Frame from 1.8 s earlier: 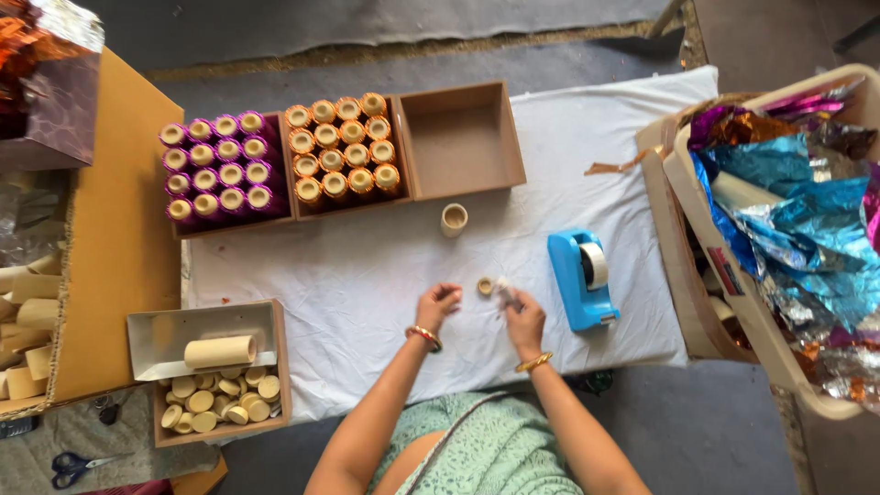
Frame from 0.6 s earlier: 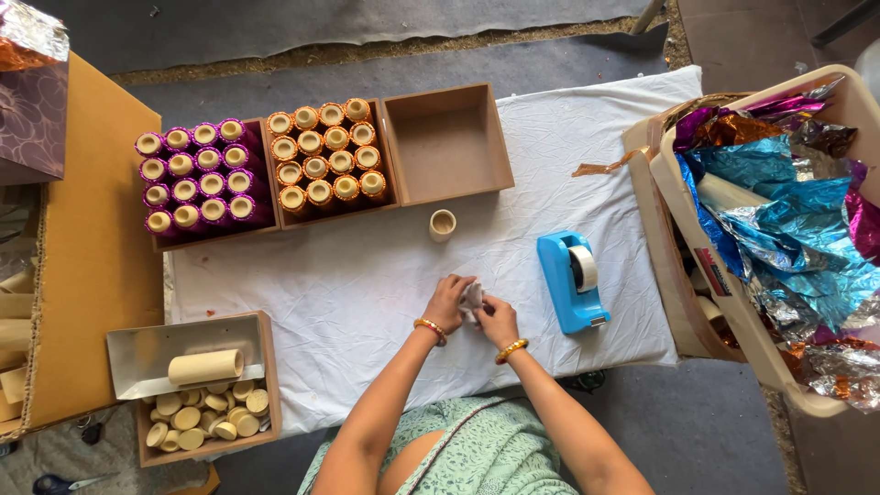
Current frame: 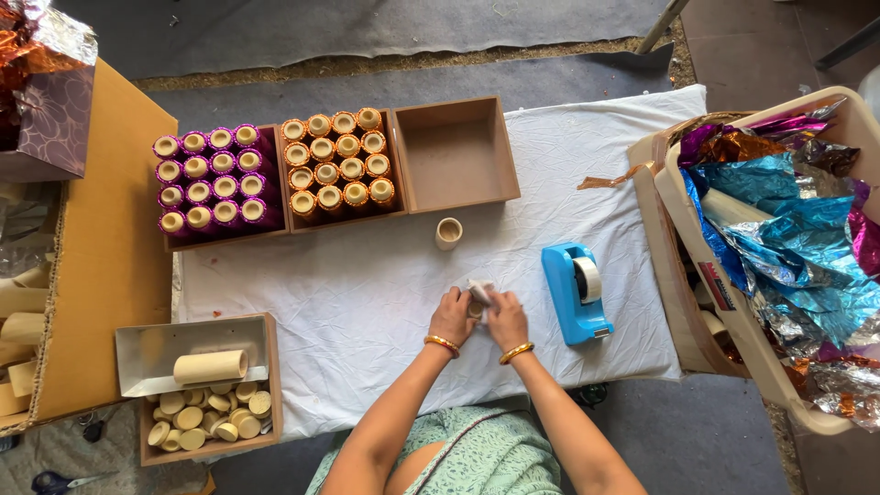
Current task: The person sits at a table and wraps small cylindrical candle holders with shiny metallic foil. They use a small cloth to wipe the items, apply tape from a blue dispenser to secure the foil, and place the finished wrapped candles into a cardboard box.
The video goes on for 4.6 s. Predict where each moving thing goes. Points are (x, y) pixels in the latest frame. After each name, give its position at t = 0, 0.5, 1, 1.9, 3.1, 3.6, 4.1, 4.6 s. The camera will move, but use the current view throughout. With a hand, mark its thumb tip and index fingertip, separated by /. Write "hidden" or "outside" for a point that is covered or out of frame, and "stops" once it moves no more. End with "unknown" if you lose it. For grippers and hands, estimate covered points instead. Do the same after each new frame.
small white cloth: (480, 293) (471, 291) (467, 292) (464, 309) (476, 316) (457, 308) (451, 293) (453, 290)
small round beige cap: (474, 311) hidden hidden hidden (449, 316) hidden hidden hidden
left hand: (473, 321)/(470, 298) (466, 308)/(464, 291) (466, 321)/(466, 294) (457, 319)/(454, 289) (442, 321)/(443, 287) (446, 324)/(452, 291) (449, 310)/(444, 284) (456, 316)/(447, 283)
right hand: (492, 306)/(488, 293) (480, 303)/(477, 292) (476, 300)/(472, 289) (473, 320)/(470, 307) (485, 328)/(482, 312) (462, 327)/(457, 312) (454, 308)/(448, 297) (467, 299)/(460, 287)

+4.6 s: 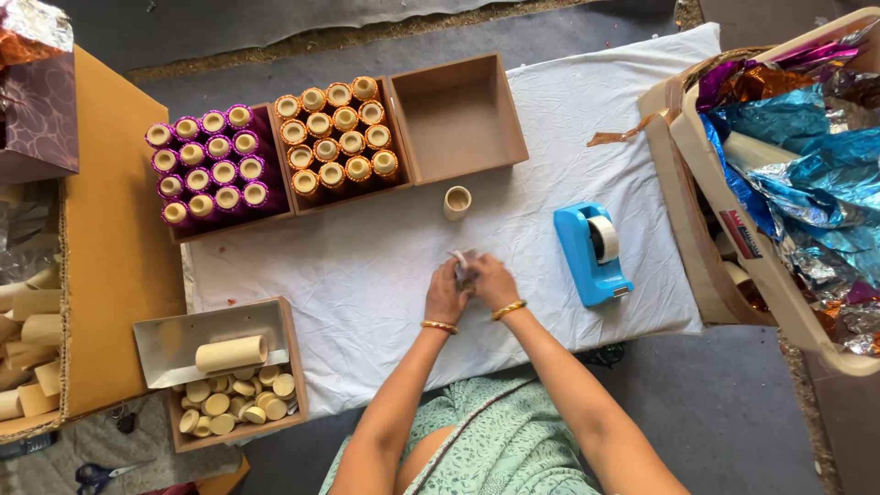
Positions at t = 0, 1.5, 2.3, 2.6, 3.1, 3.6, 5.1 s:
small white cloth: (463, 265) (471, 269) (475, 280) (455, 254) (474, 263) (456, 274) (458, 282)
left hand: (468, 291)/(457, 259) (458, 286)/(462, 251) (455, 285)/(447, 241) (454, 275)/(443, 241) (456, 286)/(449, 259) (454, 285)/(455, 267) (450, 287)/(456, 268)
right hand: (478, 273)/(470, 261) (469, 285)/(462, 269) (483, 293)/(476, 269) (459, 270)/(450, 259) (479, 283)/(473, 264) (469, 281)/(461, 278) (466, 285)/(460, 280)

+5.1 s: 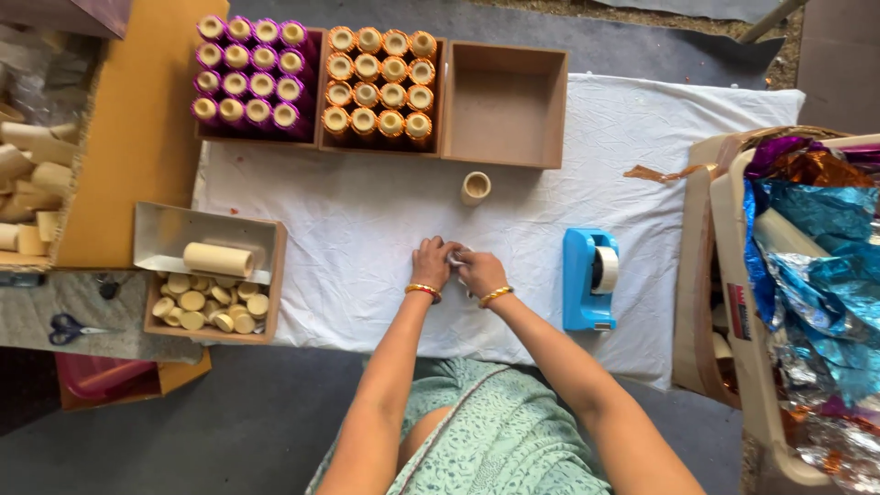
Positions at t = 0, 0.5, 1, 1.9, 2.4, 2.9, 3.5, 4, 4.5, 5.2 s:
small white cloth: (457, 261) (459, 253) (458, 249) (458, 254) (440, 239) (459, 232) (480, 255) (468, 254) (451, 239) (448, 237)
left hand: (448, 263)/(459, 247) (456, 264)/(458, 245) (457, 267)/(457, 245) (453, 262)/(448, 245) (448, 260)/(439, 245) (455, 262)/(437, 236) (446, 260)/(445, 238) (455, 263)/(453, 235) (449, 254)/(441, 228) (450, 255)/(441, 232)
right hand: (463, 267)/(459, 260) (462, 265)/(458, 258) (463, 263)/(464, 258) (467, 269)/(459, 255) (452, 246)/(442, 235) (471, 243)/(461, 230) (478, 265)/(478, 245) (473, 274)/(466, 257) (453, 256)/(443, 245) (457, 251)/(447, 239)

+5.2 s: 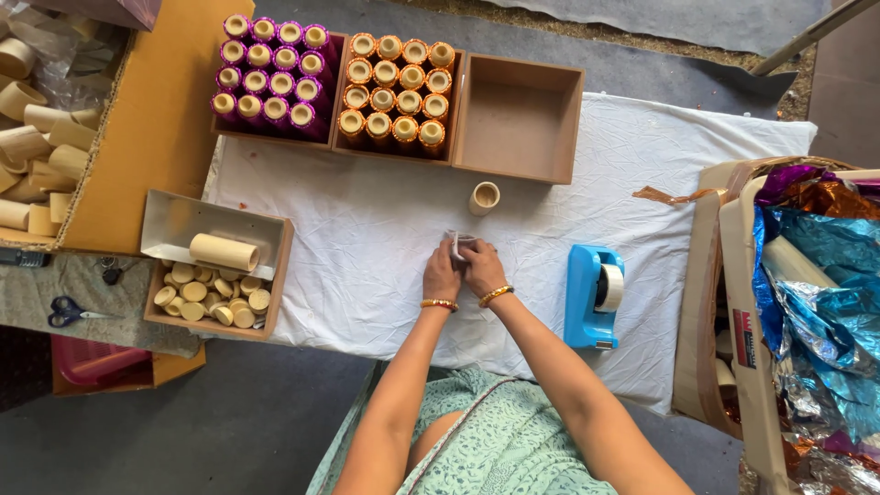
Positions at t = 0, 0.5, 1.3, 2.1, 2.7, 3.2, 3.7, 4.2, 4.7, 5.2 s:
small white cloth: (458, 246) (470, 242) (464, 252) (459, 247) (462, 247) (493, 253) (474, 256) (457, 240) (473, 229) (476, 252)
right hand: (466, 261)/(456, 248) (484, 258)/(477, 239) (466, 266)/(462, 259) (464, 261)/(457, 252) (470, 263)/(461, 249) (501, 267)/(493, 250) (479, 277)/(471, 257) (466, 257)/(456, 241) (485, 249)/(478, 232) (486, 270)/(477, 253)

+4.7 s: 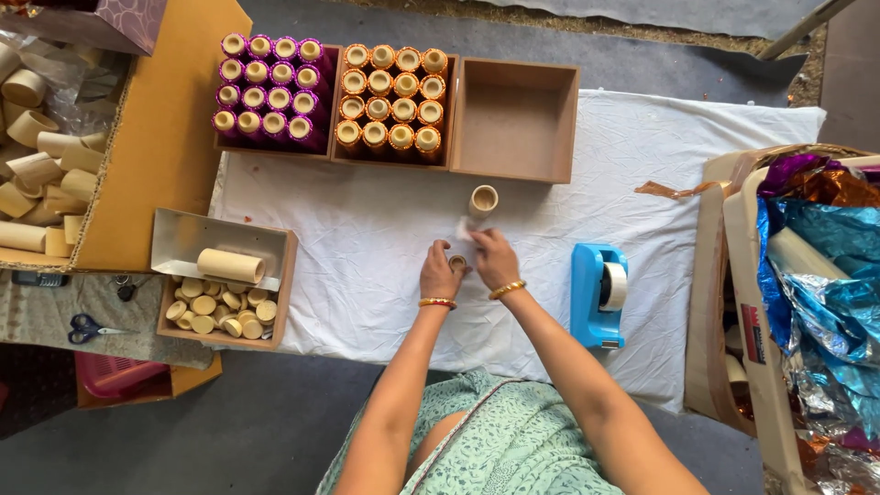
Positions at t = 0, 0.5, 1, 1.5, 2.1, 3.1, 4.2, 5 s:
small white cloth: (466, 231) (471, 253) (458, 255) (450, 248) (448, 248) (434, 215) (457, 309) (531, 269)
small round beige cap: (457, 263) (449, 263) hidden hidden hidden (378, 269) (387, 254) (414, 262)
left hand: (468, 266)/(446, 244) (447, 271)/(445, 237) (444, 269)/(448, 238) (445, 264)/(443, 233) (445, 261)/(444, 233) (384, 273)/(380, 262) (382, 257)/(381, 242) (408, 261)/(411, 249)
right hand: (479, 250)/(471, 234) (481, 271)/(472, 254) (463, 275)/(454, 259) (453, 266)/(444, 252) (450, 267)/(442, 255) (452, 231)/(436, 213) (479, 305)/(461, 301) (532, 276)/(534, 279)

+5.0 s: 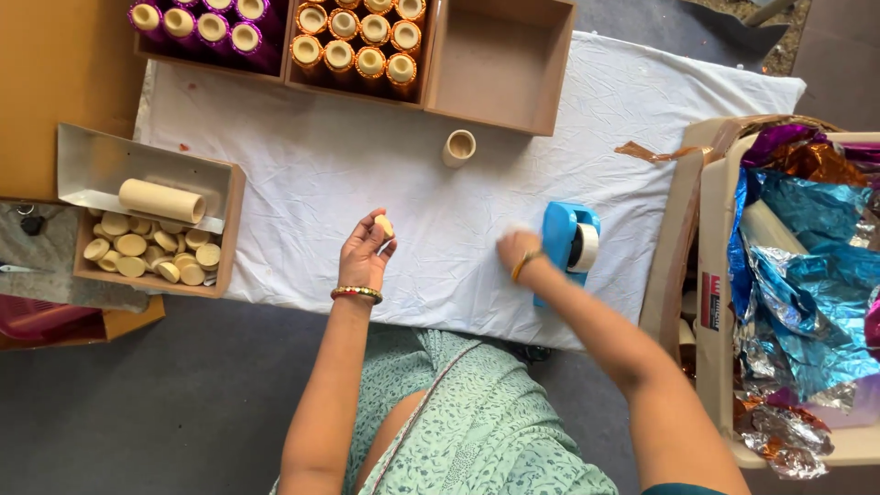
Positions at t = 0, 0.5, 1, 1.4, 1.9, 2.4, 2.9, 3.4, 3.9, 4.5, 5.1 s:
small white cloth: (506, 239) (500, 199) (441, 215) (368, 175) (292, 264) (325, 120) (325, 256) (458, 226) (452, 235) (464, 242) (460, 239)
small round beige cap: (384, 227) (375, 230) (318, 242) (244, 241) (171, 235) (161, 210) (269, 198) (414, 224) (440, 245) hidden hidden
left hand: (378, 226)/(381, 212) (367, 230)/(371, 216) (307, 243)/(311, 229) (230, 245)/(236, 228) (156, 242)/(163, 222) (144, 213)/(154, 195) (256, 198)/(268, 188) (407, 219)/(415, 212) (443, 245)/(447, 232) (448, 240)/(452, 228) (446, 236)/(454, 227)
right hand: (506, 247)/(508, 250) (490, 229)/(488, 214) (448, 230)/(441, 217) (389, 195)/(378, 182) (310, 272)/(297, 265) (336, 136)/(324, 115) (346, 251)/(328, 244) (460, 236)/(460, 232) (449, 238)/(448, 219) (462, 245)/(464, 241) (468, 250)/(467, 241)

